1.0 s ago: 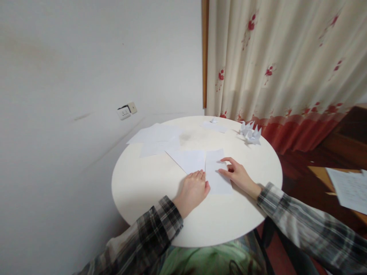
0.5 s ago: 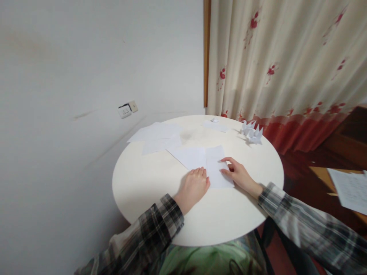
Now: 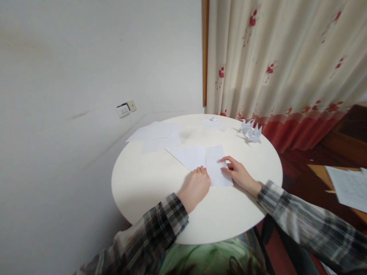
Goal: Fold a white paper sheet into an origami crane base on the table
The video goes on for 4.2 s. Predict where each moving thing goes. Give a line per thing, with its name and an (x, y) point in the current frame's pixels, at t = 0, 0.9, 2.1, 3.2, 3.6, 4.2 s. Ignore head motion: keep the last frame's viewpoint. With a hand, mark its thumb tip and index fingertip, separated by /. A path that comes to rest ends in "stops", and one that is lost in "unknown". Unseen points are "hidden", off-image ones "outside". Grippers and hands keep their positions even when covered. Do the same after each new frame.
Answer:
left hand: (204, 178)/(205, 171) (204, 178)/(205, 173) (206, 179)/(206, 176) (207, 182)/(210, 177) stops

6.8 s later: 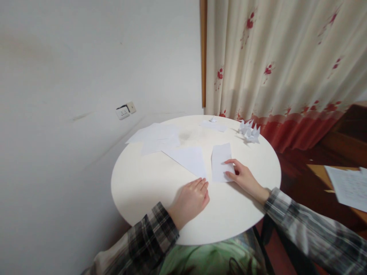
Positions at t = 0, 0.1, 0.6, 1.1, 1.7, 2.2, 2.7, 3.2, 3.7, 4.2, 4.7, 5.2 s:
folded white paper sheet: (190, 159) (190, 159) (201, 165) (200, 164) (205, 164) (213, 177) (210, 171) (210, 166) (210, 163) (210, 159) (209, 158) (201, 156)
white paper strip: (221, 162) (223, 161) (229, 127) (213, 121) (209, 123) (213, 126) stops
left hand: (206, 192)/(210, 185) (207, 193)/(210, 186) (215, 206)/(219, 200) (216, 207)/(221, 199) (216, 211)/(222, 205) (203, 170)/(208, 165) (203, 153)/(197, 145) (214, 183)/(210, 154) (209, 178)/(208, 157) (207, 170)/(209, 161) (203, 157)/(207, 159) (191, 155)/(187, 141)
right hand: (227, 173)/(225, 164) (229, 172)/(227, 163) (233, 134)/(225, 126) (219, 132)/(214, 130) (211, 132)/(213, 132) (212, 143)/(208, 143) (205, 152)/(200, 148) (210, 150)/(210, 149) (216, 143)/(214, 140) (221, 138)/(219, 138) (226, 134)/(224, 132) (213, 149)/(209, 144)

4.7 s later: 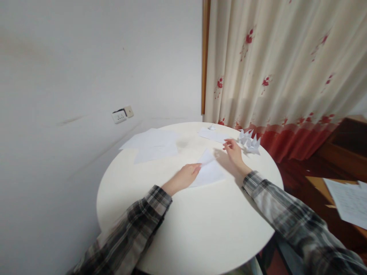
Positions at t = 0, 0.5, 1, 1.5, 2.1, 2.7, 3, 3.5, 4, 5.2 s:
folded white paper sheet: (208, 169) (199, 166) (201, 171) (201, 167) (200, 161) (203, 161) (205, 169) (206, 172) (206, 173) (199, 172)
left hand: (201, 168)/(205, 169) (189, 165)/(185, 150) (201, 174)/(199, 163) (193, 168)/(182, 157) (188, 159)/(179, 151) (191, 163)/(190, 158) (181, 159)/(184, 156) (201, 172)/(205, 164) (200, 173)/(204, 166) (192, 171)/(195, 165)
right hand: (225, 144)/(223, 141) (212, 159)/(208, 154) (205, 168)/(202, 158) (214, 157)/(216, 149) (218, 155)/(219, 145) (216, 160)/(215, 156) (219, 161)/(219, 160) (216, 163)/(215, 163) (213, 160)/(206, 154) (205, 172)/(202, 165)

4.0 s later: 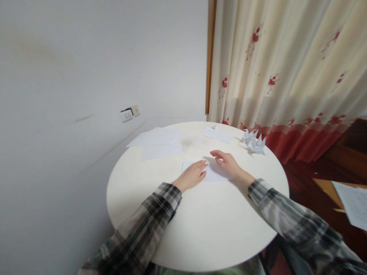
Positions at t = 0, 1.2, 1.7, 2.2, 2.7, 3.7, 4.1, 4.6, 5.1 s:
folded white paper sheet: (210, 173) (204, 172) (207, 172) (206, 179) (205, 185) (204, 162) (210, 166) (207, 167) (209, 178)
left hand: (205, 172)/(208, 165) (198, 171)/(200, 165) (190, 171)/(192, 165) (200, 177)/(198, 166) (208, 179)/(204, 167) (201, 157)/(201, 160) (203, 165)/(204, 166) (202, 161)/(204, 162) (207, 170)/(205, 169)
right hand: (218, 160)/(211, 154) (210, 172)/(207, 165) (224, 170)/(221, 162) (219, 173)/(214, 162) (209, 169)/(208, 154) (211, 161)/(208, 159) (216, 161)/(212, 158) (220, 161)/(215, 161) (210, 166)/(211, 166)

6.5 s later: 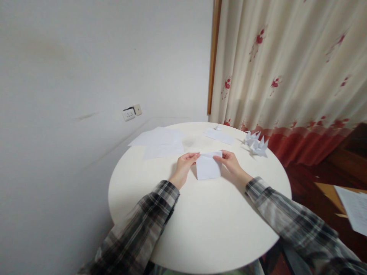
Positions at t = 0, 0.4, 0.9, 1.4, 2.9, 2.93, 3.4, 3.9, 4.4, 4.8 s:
folded white paper sheet: (209, 166) (208, 166) (209, 166) (209, 167) (208, 173) (208, 173) (207, 174) (207, 175) (209, 174) (200, 167)
left hand: (201, 155)/(199, 155) (200, 155)/(199, 155) (200, 155)/(199, 156) (200, 155)/(199, 156) (199, 169)/(211, 168) (199, 169)/(211, 168) (198, 169)/(210, 168) (198, 169)/(210, 168) (209, 171)/(216, 171) (211, 176)/(217, 175)
right hand: (214, 158)/(216, 158) (214, 158)/(215, 158) (214, 158)/(215, 158) (219, 153)/(221, 158) (214, 169)/(215, 163) (214, 170)/(215, 163) (217, 180)/(214, 164) (219, 186)/(213, 164) (218, 172)/(214, 167) (221, 172)/(215, 172)

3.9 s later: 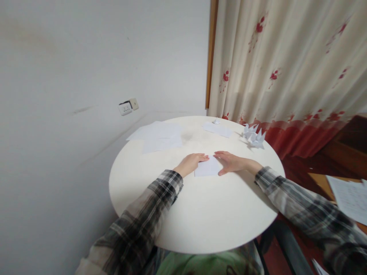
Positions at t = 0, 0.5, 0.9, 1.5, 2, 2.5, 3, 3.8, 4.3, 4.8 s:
folded white paper sheet: (207, 167) (209, 166) (200, 159) (202, 159) (203, 161) (201, 160) (204, 165) (206, 166) (206, 167) (203, 161)
left hand: (199, 161)/(210, 160) (209, 163)/(216, 163) (212, 168)/(217, 166) (209, 173)/(213, 172) (207, 179)/(212, 178) (207, 179)/(213, 174) (211, 186)/(218, 181) (210, 188)/(217, 183) (209, 188)/(217, 183) (210, 178)/(216, 174)
right hand: (219, 177)/(213, 157) (218, 164)/(214, 159) (221, 164)/(215, 164) (221, 162)/(217, 163) (222, 162)/(217, 163) (216, 163)/(218, 161) (217, 178)/(220, 167) (223, 168)/(223, 161) (220, 163)/(221, 158) (209, 153)/(210, 154)

